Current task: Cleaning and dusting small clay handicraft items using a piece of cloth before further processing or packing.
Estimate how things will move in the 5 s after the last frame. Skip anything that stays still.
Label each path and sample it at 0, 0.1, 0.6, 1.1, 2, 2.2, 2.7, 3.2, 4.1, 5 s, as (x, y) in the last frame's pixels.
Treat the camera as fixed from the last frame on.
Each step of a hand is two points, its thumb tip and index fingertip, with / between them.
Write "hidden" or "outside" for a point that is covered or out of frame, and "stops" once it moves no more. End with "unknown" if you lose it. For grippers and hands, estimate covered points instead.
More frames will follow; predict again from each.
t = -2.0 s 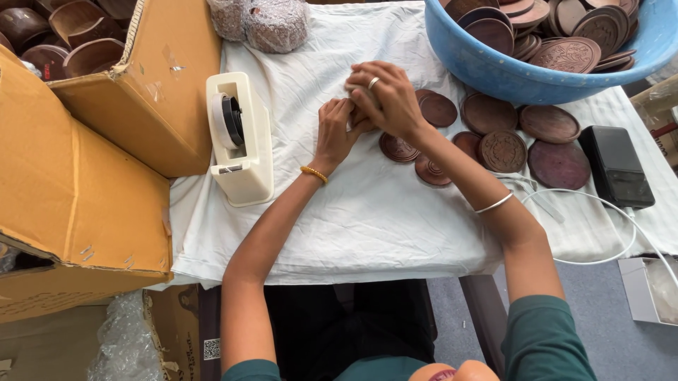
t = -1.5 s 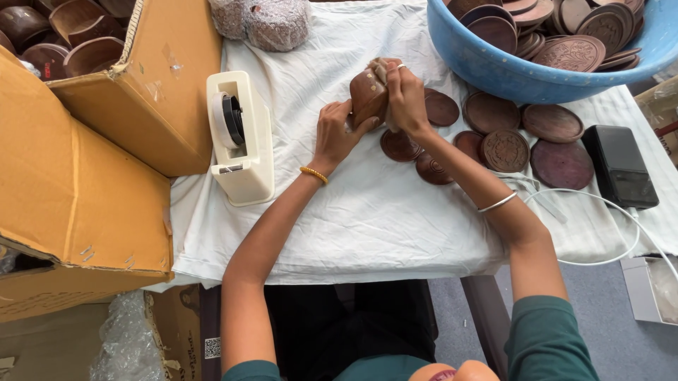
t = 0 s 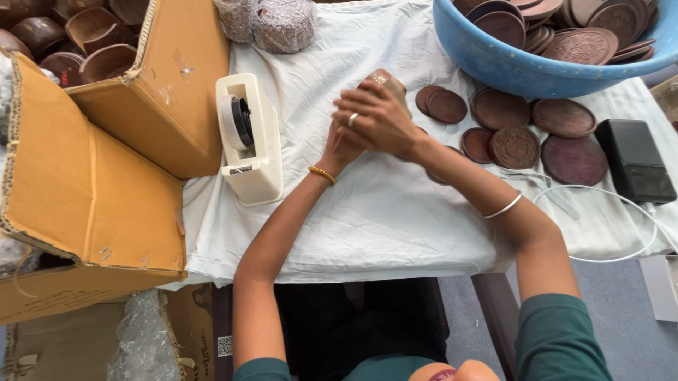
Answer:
brown notched coaster holder: (377, 93) (369, 117) (372, 100) (364, 111) (364, 105) (364, 105) (371, 111) (356, 100) (382, 109) (371, 109)
small beige dusting cloth: hidden hidden (395, 75) (377, 78) (386, 111) (383, 110) (391, 114) (355, 105) (399, 98) (395, 107)
left hand: (377, 130)/(369, 113) (376, 131)/(368, 131) (379, 127)/(364, 129) (357, 107)/(368, 109) (352, 106)/(352, 123) (383, 145)/(372, 103) (386, 154)/(380, 120) (372, 133)/(363, 113) (388, 149)/(380, 116) (378, 133)/(361, 102)
right hand: (339, 130)/(336, 116) (351, 109)/(348, 100) (397, 59)/(394, 66) (373, 88)/(392, 59) (383, 79)/(379, 60) (383, 84)/(383, 61) (389, 73)/(368, 75) (353, 110)/(356, 70) (402, 53)/(380, 81) (400, 58)/(374, 70)

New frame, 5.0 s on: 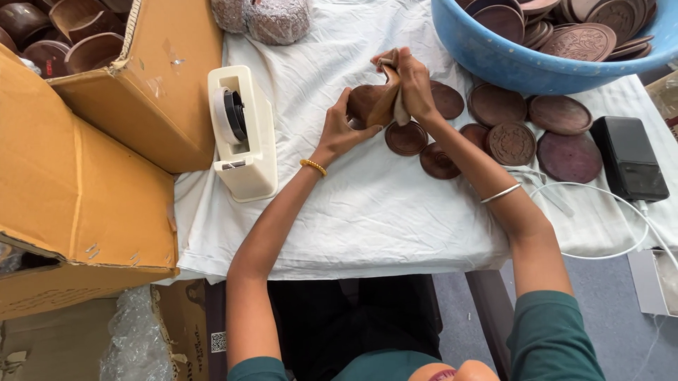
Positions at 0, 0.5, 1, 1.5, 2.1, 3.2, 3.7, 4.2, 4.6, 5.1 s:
brown notched coaster holder: (374, 103) (368, 110) (379, 105) (367, 109) (362, 95) (368, 101) (370, 109) (370, 104) (386, 110) (378, 105)
small beige dusting cloth: (398, 101) (370, 77) (403, 101) (402, 82) (384, 87) (428, 43) (378, 108) (390, 103) (410, 88) (384, 101)
left hand: (381, 127)/(364, 96) (381, 127)/(367, 99) (386, 130)/(368, 99) (376, 130)/(368, 129) (364, 101)/(369, 103) (368, 119)/(372, 111) (385, 136)/(359, 63) (378, 137)/(355, 73) (386, 142)/(378, 80) (382, 138)/(373, 73)
right hand: (405, 50)/(377, 63) (368, 72)/(361, 78) (417, 51)/(383, 79) (338, 118)/(352, 102) (374, 92)/(389, 51) (424, 32)/(446, 26) (393, 102)/(390, 93) (400, 105)/(395, 92) (412, 77)/(419, 76) (396, 109)/(391, 101)

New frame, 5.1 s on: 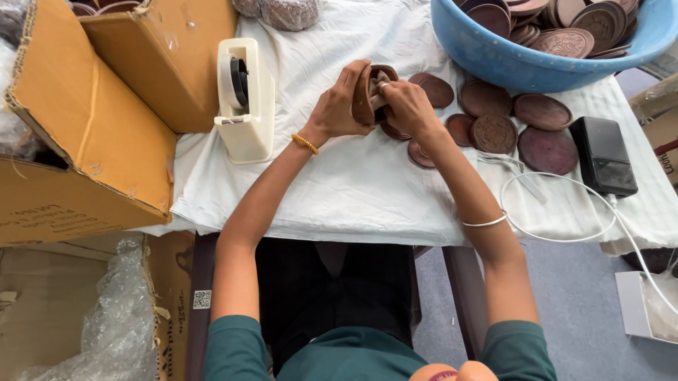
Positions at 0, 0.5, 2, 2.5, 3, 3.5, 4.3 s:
small beige dusting cloth: (378, 93) (386, 104) (386, 110) (393, 100) (386, 113) (386, 106) (383, 92)
left hand: (373, 126)/(367, 61) (364, 130)/(383, 67) (371, 130)/(382, 66) (372, 130)/(382, 67) (372, 133)/(385, 71) (370, 129)/(377, 64) (366, 128)/(378, 66)
right hand: (390, 102)/(384, 93) (395, 107)/(395, 109) (380, 110)/(382, 98) (382, 97)/(384, 86) (384, 122)/(380, 109) (379, 113)/(380, 94) (387, 103)/(382, 83)

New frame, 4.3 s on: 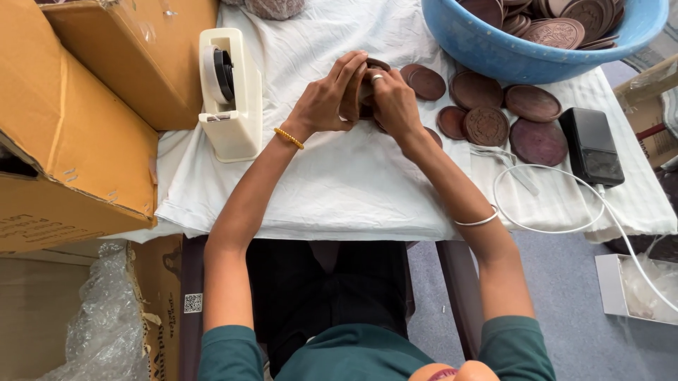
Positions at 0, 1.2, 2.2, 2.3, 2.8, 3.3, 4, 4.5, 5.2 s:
small beige dusting cloth: (370, 83) hidden hidden hidden hidden (375, 93) (371, 102) (379, 84) (378, 79)
right hand: (374, 94)/(368, 74) (360, 95)/(363, 82) (372, 88)/(381, 77) (369, 99)/(379, 82) (377, 91)/(373, 75) (371, 95)/(373, 86) (374, 112)/(372, 102) (380, 92)/(382, 81) (379, 85)/(378, 72)

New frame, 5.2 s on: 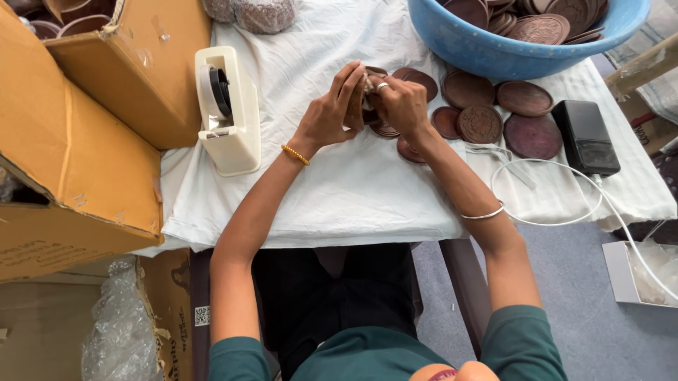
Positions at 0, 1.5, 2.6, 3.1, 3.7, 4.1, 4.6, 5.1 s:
small beige dusting cloth: (371, 85) (358, 96) (371, 85) (365, 94) (364, 97) (364, 99) (370, 80) hidden
left hand: (358, 125)/(363, 68) (361, 127)/(350, 57) (357, 124)/(359, 59) (358, 126)/(351, 58) (353, 121)/(358, 65) (353, 126)/(352, 64) (353, 122)/(363, 66) (353, 125)/(359, 66)
right hand: (373, 91)/(370, 79) (359, 103)/(358, 90) (364, 89)/(375, 93) (373, 106)/(364, 100) (359, 99)/(353, 91) (367, 103)/(365, 86) (375, 92)/(367, 80) (364, 103)/(359, 95)

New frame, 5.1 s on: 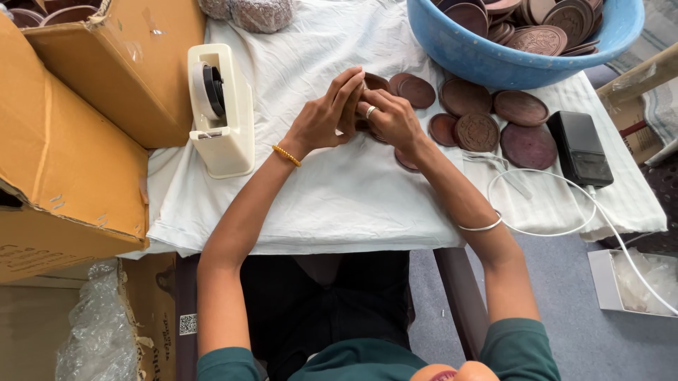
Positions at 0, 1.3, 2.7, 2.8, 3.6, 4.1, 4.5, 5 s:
left hand: (351, 131)/(358, 72) (357, 132)/(353, 64) (360, 129)/(333, 60) (361, 128)/(338, 62) (361, 131)/(346, 66) (359, 132)/(356, 70) (360, 130)/(347, 65) (359, 128)/(356, 72)
right hand: (362, 110)/(357, 101) (359, 121)/(353, 102) (363, 112)/(352, 99) (359, 111)/(351, 101) (358, 112)/(352, 95) (372, 108)/(372, 96) (358, 102)/(362, 81) (358, 95)/(374, 76)

